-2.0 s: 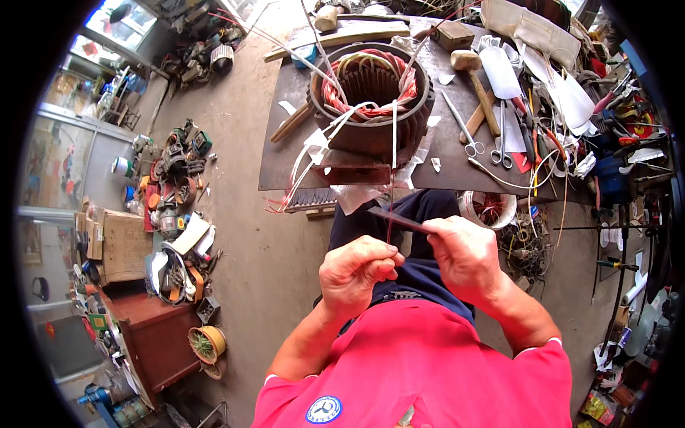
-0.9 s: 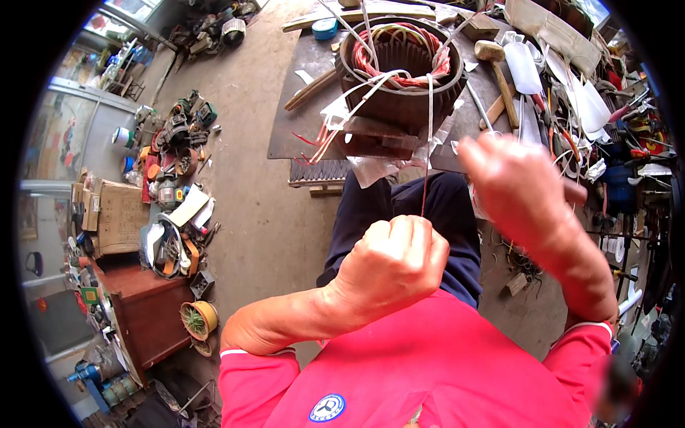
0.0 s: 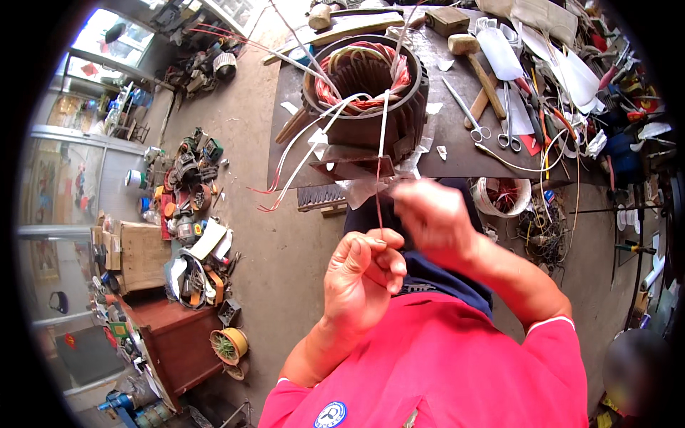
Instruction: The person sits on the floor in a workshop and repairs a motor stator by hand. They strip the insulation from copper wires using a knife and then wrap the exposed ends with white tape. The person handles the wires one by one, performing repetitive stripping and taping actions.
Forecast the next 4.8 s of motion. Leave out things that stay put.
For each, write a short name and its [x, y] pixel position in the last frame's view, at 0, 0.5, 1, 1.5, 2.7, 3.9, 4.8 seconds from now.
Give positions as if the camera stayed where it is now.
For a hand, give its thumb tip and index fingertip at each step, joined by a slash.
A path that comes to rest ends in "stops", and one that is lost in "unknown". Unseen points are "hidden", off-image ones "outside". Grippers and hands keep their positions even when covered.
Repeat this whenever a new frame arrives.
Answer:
knife with reddish-brown handle: [431, 161] [417, 152] [424, 212] [390, 182] [544, 183] [398, 214] [378, 167]
white-sleeved copper lead wire: [381, 150] [388, 154] [397, 150] [398, 148] [402, 154] [358, 113] [372, 154]
left hand: [344, 236]/[374, 239] [402, 252]/[392, 256] [382, 249]/[403, 249] [351, 247]/[382, 249] [423, 254]/[413, 245] [230, 132]/[264, 80] [331, 244]/[359, 249]
right hand: [399, 207]/[394, 200] [438, 183]/[439, 173] [436, 235]/[435, 218] [403, 203]/[397, 209] [443, 192]/[459, 192] [400, 239]/[391, 229] [396, 193]/[405, 192]

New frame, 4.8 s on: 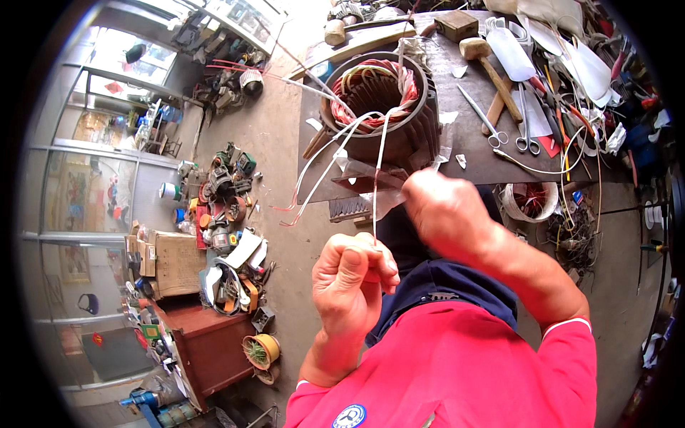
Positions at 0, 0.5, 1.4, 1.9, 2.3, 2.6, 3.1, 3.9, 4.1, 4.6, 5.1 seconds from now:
knife with reddish-brown handle: [392, 181] [398, 196] [408, 221] [419, 177] [438, 170] [455, 163] [495, 240] [485, 217] [487, 196] [470, 178] [444, 152]
white-sleeved copper lead wire: [378, 171] [388, 166] [400, 168] [415, 167] [414, 165] [417, 159] [407, 166] [374, 162] [361, 160] stops
white-sleeved copper lead wire: [402, 45] [402, 45] [402, 45] [402, 45] [402, 45] [402, 45] [402, 45] [414, 115] [416, 137] [406, 156] [415, 154]
left hand: [343, 254]/[370, 258] [407, 262]/[393, 262] [356, 256]/[394, 255] [365, 251]/[399, 255] [430, 269]/[424, 265] [426, 269]/[422, 265] [436, 259]/[431, 244] [448, 94]/[445, 87] [453, 213]/[452, 198] [422, 240]/[430, 235] [440, 249]/[433, 240]
right hand: [410, 205]/[418, 203] [431, 209]/[441, 209] [423, 248]/[418, 237] [412, 198]/[410, 212] [452, 198]/[464, 198] [472, 175]/[483, 166] [488, 228]/[480, 226] [476, 221]/[469, 217] [486, 210]/[480, 215] [449, 194]/[455, 195] [467, 177]/[470, 175]

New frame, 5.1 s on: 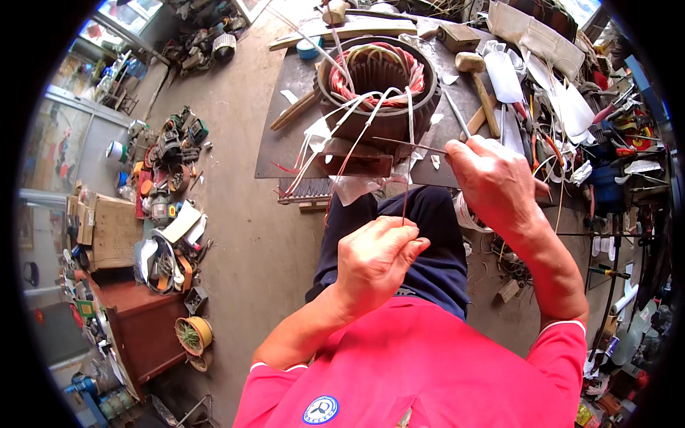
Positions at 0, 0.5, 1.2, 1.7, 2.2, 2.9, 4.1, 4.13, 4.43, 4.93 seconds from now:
knife with reddish-brown handle: [439, 150] [398, 211] [426, 155] [556, 196] [466, 173] [414, 153] [423, 212] [422, 225] [428, 217] [482, 212]
white-sleeved copper lead wire: [412, 144] [411, 143] [408, 147] [413, 146] [415, 143] [425, 140] [418, 144] [417, 143] [420, 144] [414, 142]
left hand: [420, 243]/[414, 233] [368, 220]/[408, 234] [419, 246]/[420, 239] [400, 248]/[394, 254] [403, 243]/[407, 236] [358, 225]/[406, 229] [427, 252]/[423, 237] [425, 251]/[422, 236] [429, 250]/[423, 242] [423, 247]/[422, 243]
right hand: [455, 178]/[460, 176] [412, 212]/[410, 205] [438, 180]/[436, 173] [463, 187]/[465, 178] [462, 195]/[472, 188] [409, 185]/[404, 199] [441, 204]/[464, 209] [436, 225]/[459, 229] [454, 216]/[466, 219] [454, 227]/[463, 224]

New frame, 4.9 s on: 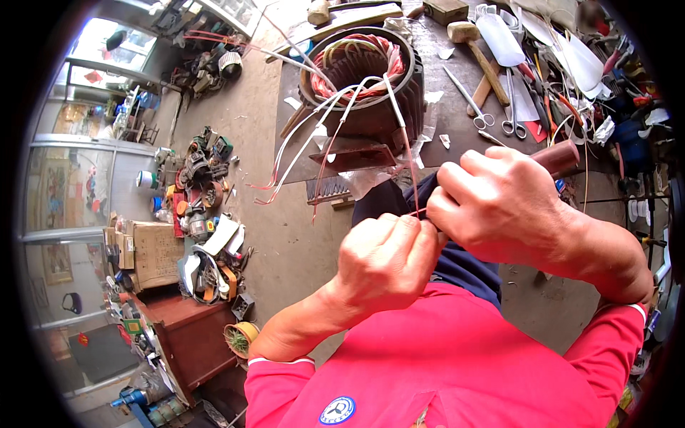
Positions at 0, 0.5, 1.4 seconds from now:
knife with reddish-brown handle: [482, 187] [405, 204] hidden
white-sleeved copper lead wire: [402, 126] [385, 84] [377, 122]
left hand: [426, 233]/[423, 230] [247, 62]/[264, 5] [321, 223]/[368, 227]
right hand: [454, 208]/[463, 204] [412, 226]/[404, 210] [387, 191]/[396, 187]

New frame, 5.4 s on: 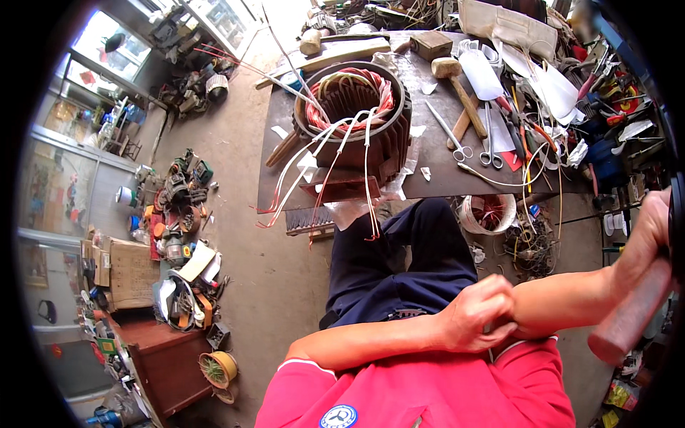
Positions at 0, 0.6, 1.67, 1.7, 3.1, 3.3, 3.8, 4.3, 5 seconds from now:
knife with reddish-brown handle: hidden [498, 228] [426, 256] [427, 255] [409, 234] [367, 182] [340, 194] [363, 206] [392, 222]
white-sleeved copper lead wire: [366, 160] [435, 179] [420, 155] stops
white-sleeved copper lead wire: [294, 71] hidden [338, 184] [341, 186] [357, 173] [353, 174] [333, 175] [336, 181] [348, 177]
left hand: [505, 330]/[511, 312] [458, 148]/[421, 65] [348, 245]/[351, 230] [352, 248]/[353, 233] [349, 259]/[347, 248] [342, 259]/[338, 252] [287, 251]/[313, 243] [326, 258]/[333, 253] [328, 256]/[337, 252]

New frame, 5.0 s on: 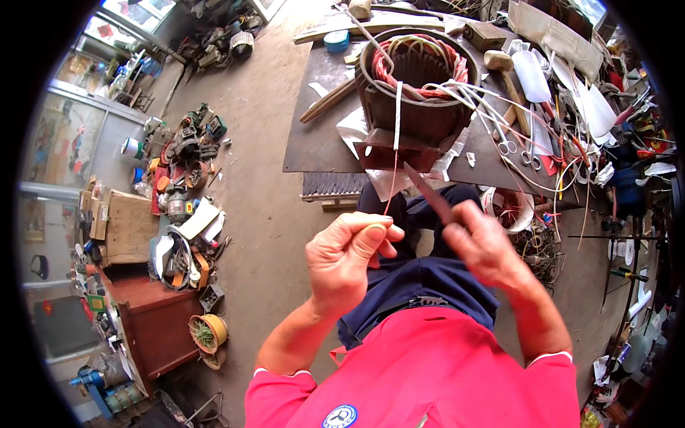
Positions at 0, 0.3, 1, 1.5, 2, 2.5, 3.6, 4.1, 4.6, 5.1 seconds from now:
knife with reddish-brown handle: [437, 201] [375, 200] [420, 145] [479, 172] [532, 203] [504, 181] [402, 263] [354, 190] [377, 200] [414, 165]
white-sleeved copper lead wire: [396, 146] [401, 139] [419, 128] [404, 137] [402, 146] [395, 136] [382, 55] [373, 128] [381, 136] [385, 136]
left hand: [378, 228]/[386, 224] [347, 222]/[386, 211] [367, 220]/[388, 221] [394, 219]/[402, 215] [414, 225]/[406, 222] [393, 221]/[389, 226] [261, 51]/[291, 28] [300, 198]/[339, 187] [332, 216]/[362, 220] [344, 236]/[363, 216]
right hand: [443, 229]/[449, 224] [400, 233]/[383, 212] [429, 177]/[429, 178] [439, 189]/[443, 189] [436, 200]/[451, 200] [425, 189]/[431, 176] [419, 274]/[418, 258] [372, 202]/[369, 194] [396, 198]/[398, 193] [423, 186]/[423, 178]

